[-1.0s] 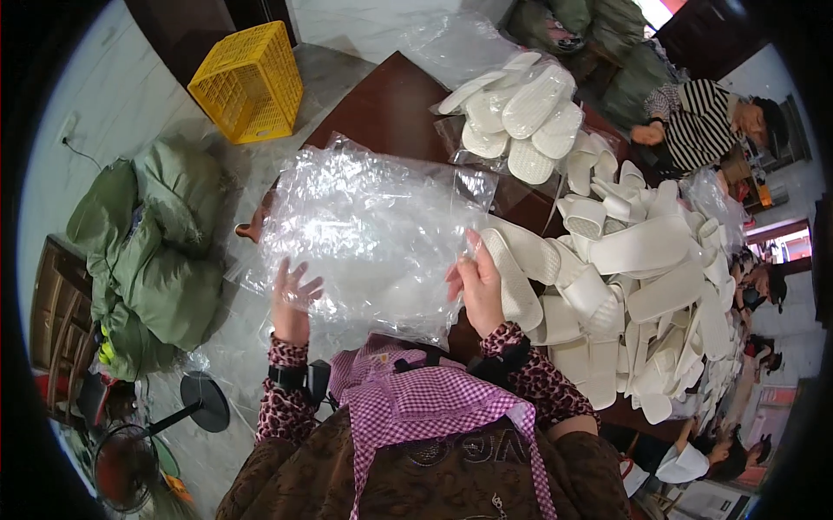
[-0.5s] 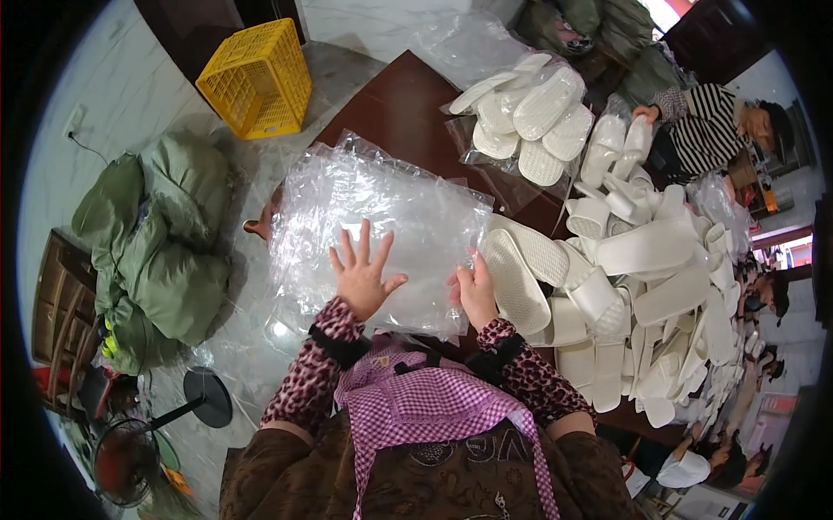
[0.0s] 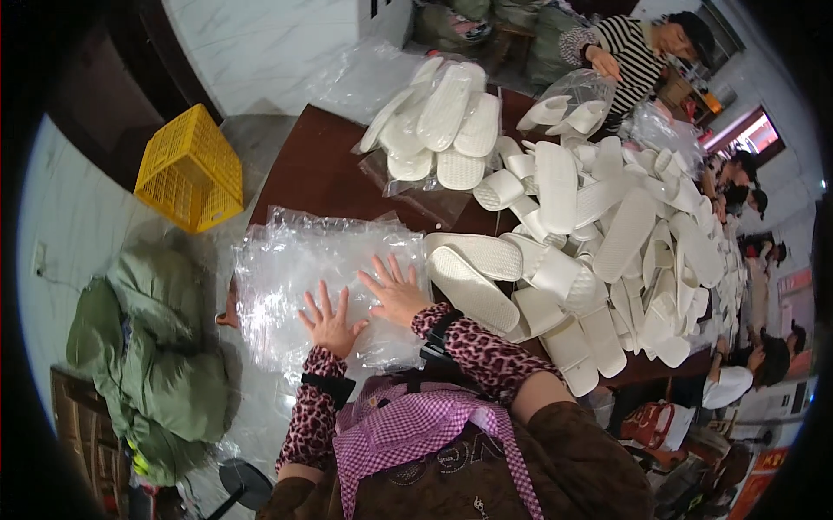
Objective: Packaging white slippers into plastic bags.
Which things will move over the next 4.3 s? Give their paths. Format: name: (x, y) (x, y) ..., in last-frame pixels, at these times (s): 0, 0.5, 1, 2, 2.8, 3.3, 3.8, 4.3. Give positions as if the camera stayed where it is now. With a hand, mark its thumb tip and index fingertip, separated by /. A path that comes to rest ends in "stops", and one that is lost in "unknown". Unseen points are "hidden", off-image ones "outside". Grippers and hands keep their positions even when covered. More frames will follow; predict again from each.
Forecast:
clear plastic bag: (478, 126) (478, 126) (477, 130) (592, 154) (636, 122) (443, 127) (318, 281) (337, 294)
pair of white slippers: (478, 126) (478, 126) (477, 128) (567, 173) (549, 180) hidden hidden hidden
left hand: (365, 324)/(343, 289) (350, 320)/(329, 299) (351, 324)/(329, 309) unknown
right hand: (374, 310)/(364, 272) (382, 285)/(375, 271) (459, 153)/(450, 159) (623, 137)/(622, 144) (705, 107)/(706, 105) (434, 185)/(414, 166) (400, 324)/(400, 320) (416, 319)/(420, 317)

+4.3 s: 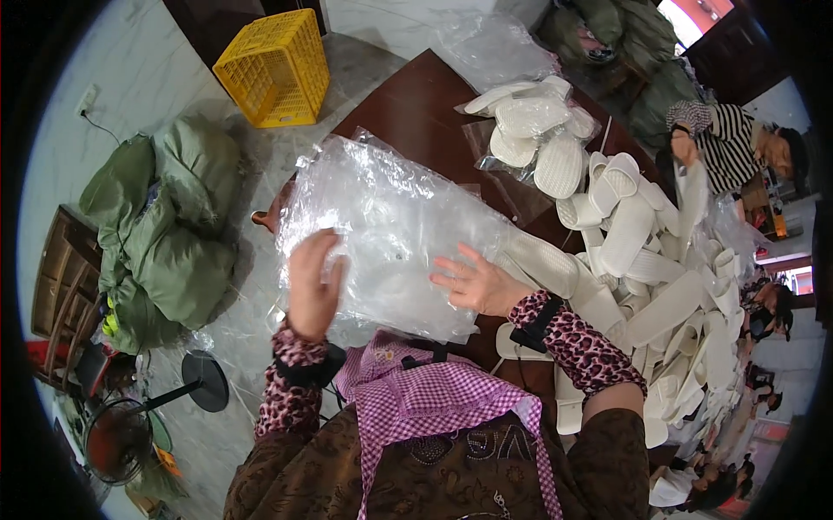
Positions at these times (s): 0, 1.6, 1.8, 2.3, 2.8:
bagged pair of white slippers: (560, 165) (560, 165) (564, 161) (617, 158) (624, 233)
left hand: (337, 258)/(329, 234) (382, 256)/(361, 233) stops
right hand: (459, 297)/(465, 296) (513, 175)/(516, 162) (524, 176)/(524, 171) (679, 154)/(671, 154) (696, 245)/(695, 247)

